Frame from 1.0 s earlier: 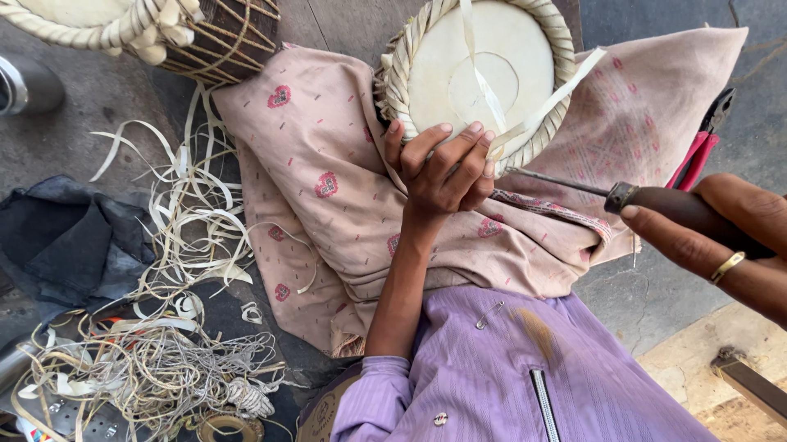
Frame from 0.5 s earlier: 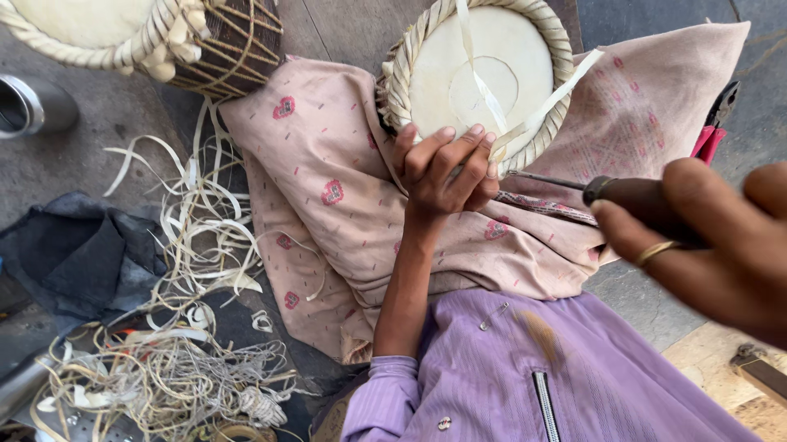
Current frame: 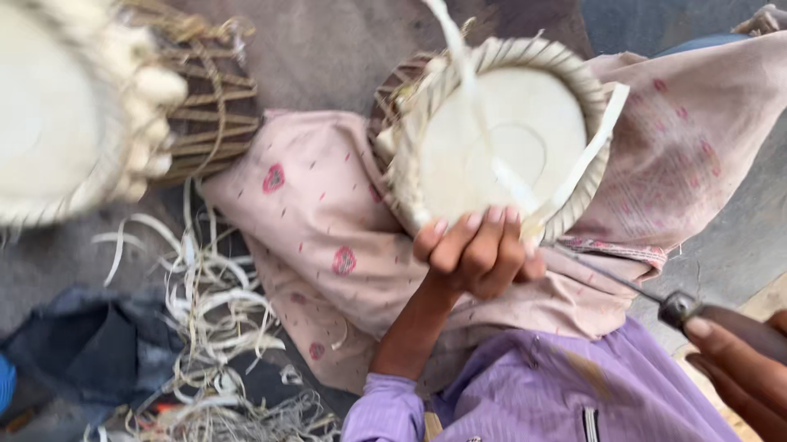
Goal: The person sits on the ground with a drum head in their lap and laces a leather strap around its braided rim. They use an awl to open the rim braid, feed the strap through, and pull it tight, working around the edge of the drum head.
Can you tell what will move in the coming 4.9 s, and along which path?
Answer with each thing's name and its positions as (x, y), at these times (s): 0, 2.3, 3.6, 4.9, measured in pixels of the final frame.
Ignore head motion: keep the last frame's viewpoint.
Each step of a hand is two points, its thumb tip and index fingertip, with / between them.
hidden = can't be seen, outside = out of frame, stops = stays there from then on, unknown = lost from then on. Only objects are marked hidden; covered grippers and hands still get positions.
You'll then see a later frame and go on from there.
awl with dark wooden handle: (686, 314) (674, 211) (668, 327) (536, 264)
cream leather strap: (596, 141) (692, 200) stops
right hand: (669, 341)/(654, 311) (723, 275)/(678, 247) (663, 358)/(675, 335) (530, 284)/(548, 248)

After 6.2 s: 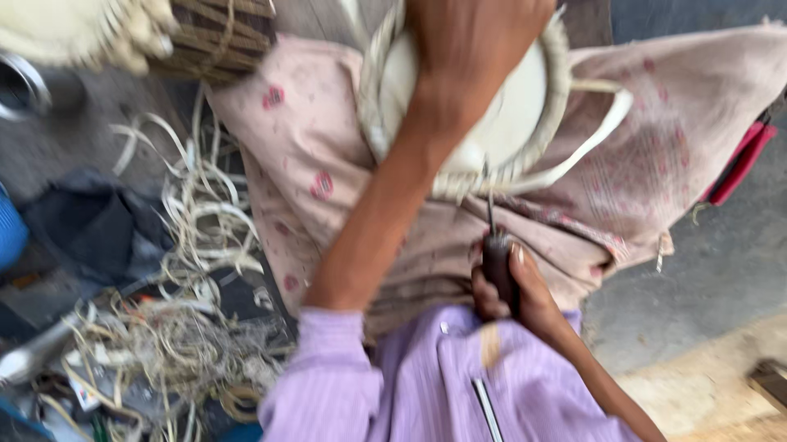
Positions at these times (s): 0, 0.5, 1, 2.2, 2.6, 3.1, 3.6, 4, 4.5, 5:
awl with dark wooden handle: (496, 246) (501, 232) (493, 227) (512, 237) (509, 234) (497, 225) (495, 222) (496, 221) stops
cream leather strap: hidden (387, 91) (342, 113) (354, 178) (355, 186) (351, 184) (352, 179) (352, 180) (353, 183) (361, 180)
right hand: (521, 250)/(479, 257) (484, 266)/(482, 241) (482, 264)/(478, 238) (526, 253)/(495, 233) (518, 251)/(493, 233) (500, 243)/(493, 225) (495, 241)/(490, 223) (497, 240)/(491, 220) (501, 240)/(492, 219) (504, 239)/(494, 221)

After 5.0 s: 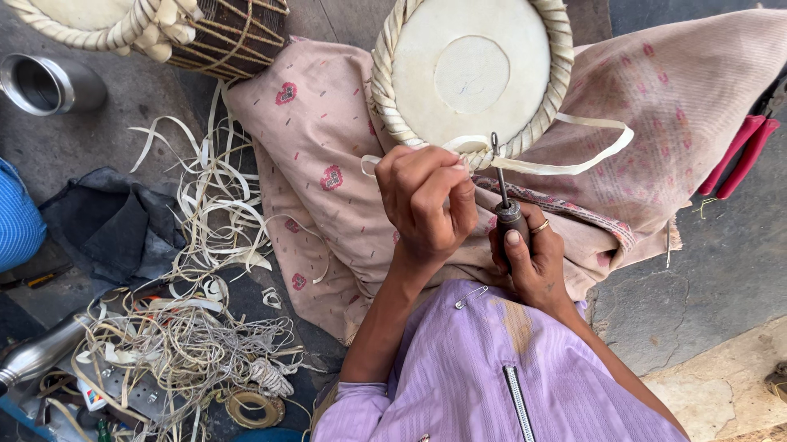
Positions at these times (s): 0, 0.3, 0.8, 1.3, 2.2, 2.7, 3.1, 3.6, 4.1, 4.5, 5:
small drum with cream head and braided rim: (471, 74) (471, 74) (471, 74) (471, 74) (470, 64) (423, 59) (369, 83) (473, 113) (508, 70) (503, 60) (500, 63)
awl with dark wooden handle: (507, 211) (506, 211) (502, 209) (501, 206) (501, 202) (660, 284) hidden hidden hidden hidden hidden
cream leather strap: (371, 162) (375, 174) (374, 182) (358, 138) (411, 46) (429, 129) (464, 155) (511, 217) (509, 152) (521, 169) (487, 159)
cream leather strap: (607, 152) (607, 152) (607, 152) (607, 152) (607, 152) (607, 152) (382, 64) (615, 165) stops
left hand: (467, 163)/(456, 168) (488, 159)/(475, 153) (492, 146)/(481, 142) (475, 179)/(462, 172) (445, 82)/(447, 102) (314, 30)/(330, 48) (316, 126)/(328, 109) (450, 162)/(451, 148) (497, 168)/(480, 134) (497, 132)/(487, 132) (477, 130)/(487, 134)
right hand: (511, 230)/(501, 215) (507, 229)/(502, 209) (502, 229)/(503, 206) (494, 227)/(505, 199) (482, 207)/(479, 191) (631, 241)/(645, 240) (594, 206)/(609, 181) (566, 187)/(557, 191) (533, 181)/(524, 187) (525, 184)/(524, 180) (515, 178)/(509, 179)

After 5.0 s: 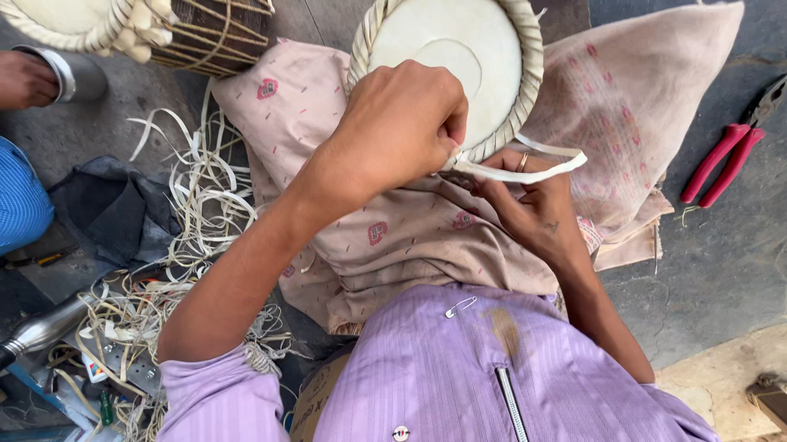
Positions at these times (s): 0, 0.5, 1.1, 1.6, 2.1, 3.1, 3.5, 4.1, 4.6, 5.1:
small drum with cream head and braided rim: (446, 71) (446, 62) (439, 62) (439, 63) (436, 60) (447, 61) (449, 66) (450, 64) (456, 67) (473, 77)
cream leather strap: (453, 160) (430, 158) (473, 193) (477, 173) (446, 161) (487, 188) (488, 188) (524, 218) (542, 225) (581, 235)
left hand: (440, 132)/(450, 136) (459, 126)/(463, 124) (449, 125)/(483, 97) (503, 163)/(491, 91) (456, 138)/(453, 65) (460, 142)/(451, 98) (455, 139)/(455, 108) (450, 140)/(436, 99) (477, 161)/(468, 106) (486, 153)/(485, 131)
right hand: (481, 178)/(477, 179) (485, 160)/(476, 161) (488, 136)/(476, 148) (470, 152)/(470, 160) (477, 162)/(476, 170) (535, 178)/(503, 182) (523, 194)/(506, 203) (533, 217)/(533, 232) (557, 228)/(556, 241) (635, 272)/(639, 287)

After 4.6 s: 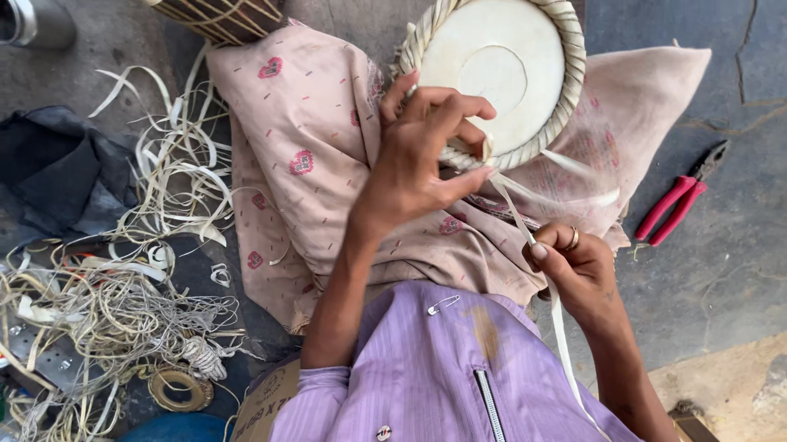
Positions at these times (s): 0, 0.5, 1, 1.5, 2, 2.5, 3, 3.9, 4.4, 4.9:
small drum with cream head and braided rim: (489, 79) (502, 91) (501, 92) (485, 73) (477, 70) (474, 66) (473, 62) (480, 65) stops
cream leather strap: (532, 243) (564, 257) (554, 263) (528, 206) (483, 179) (480, 169) (542, 249) (475, 193) (435, 238) (481, 199)
cream leather strap: (590, 201) (590, 201) (590, 201) (590, 201) (562, 182) (562, 175) (553, 176) (576, 114) (527, 229) (614, 153)
left hand: (484, 174)/(488, 119) (495, 167)/(501, 146) (487, 139)/(482, 145) (476, 135)/(443, 149) (483, 130)/(454, 140) (457, 126)/(446, 128) (445, 110)/(435, 113) (460, 122)/(450, 138) (435, 400)/(428, 356) (516, 294)/(523, 287)
right hand: (539, 249)/(536, 262) (600, 299)/(602, 313) (591, 322)/(599, 336) (584, 247)/(582, 217) (497, 185)/(487, 196) (496, 177)/(495, 198) (466, 155)/(479, 182) (482, 210)/(479, 223) (566, 226)/(552, 248) outside/(724, 165)

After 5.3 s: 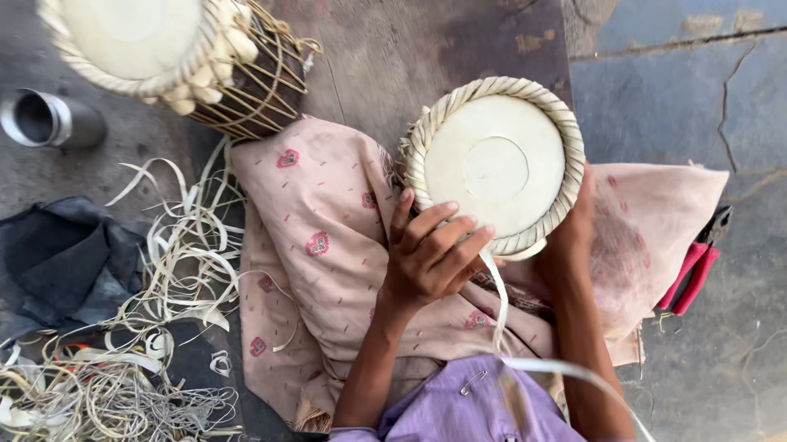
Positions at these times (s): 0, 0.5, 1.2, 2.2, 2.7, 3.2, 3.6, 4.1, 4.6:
small drum with cream head and braided rim: (494, 168) (491, 180) (437, 144) (432, 157) (384, 161) (483, 145) (531, 138) (552, 109) (529, 88)
awl with dark wooden handle: hidden hidden hidden hidden (678, 357) (523, 271) (539, 284) (541, 264) (555, 248)
cream leather strap: (502, 307) (637, 257) (514, 277) (473, 267) (460, 187) (566, 156) (628, 121) (641, 95) (605, 49)
cream leather strap: (529, 253) (540, 266) (549, 171) (531, 219) (515, 213) (603, 214) (632, 209) (638, 153) (588, 144)
left hand: (491, 259)/(482, 232) (496, 246)/(483, 240) (396, 153)/(411, 141) (441, 206)/(435, 199) (404, 194)/(397, 196) (506, 166)/(493, 167) (530, 159)/(507, 177) (541, 162)/(519, 187) (535, 145)/(520, 139)
right hand: (557, 174)/(552, 149) (530, 176)/(525, 158) (437, 214)/(449, 192) (578, 319)/(598, 307) (735, 356)/(708, 337) (509, 286)/(533, 251) (524, 298)/(556, 265) (536, 283)/(546, 244) (543, 269)/(572, 223)

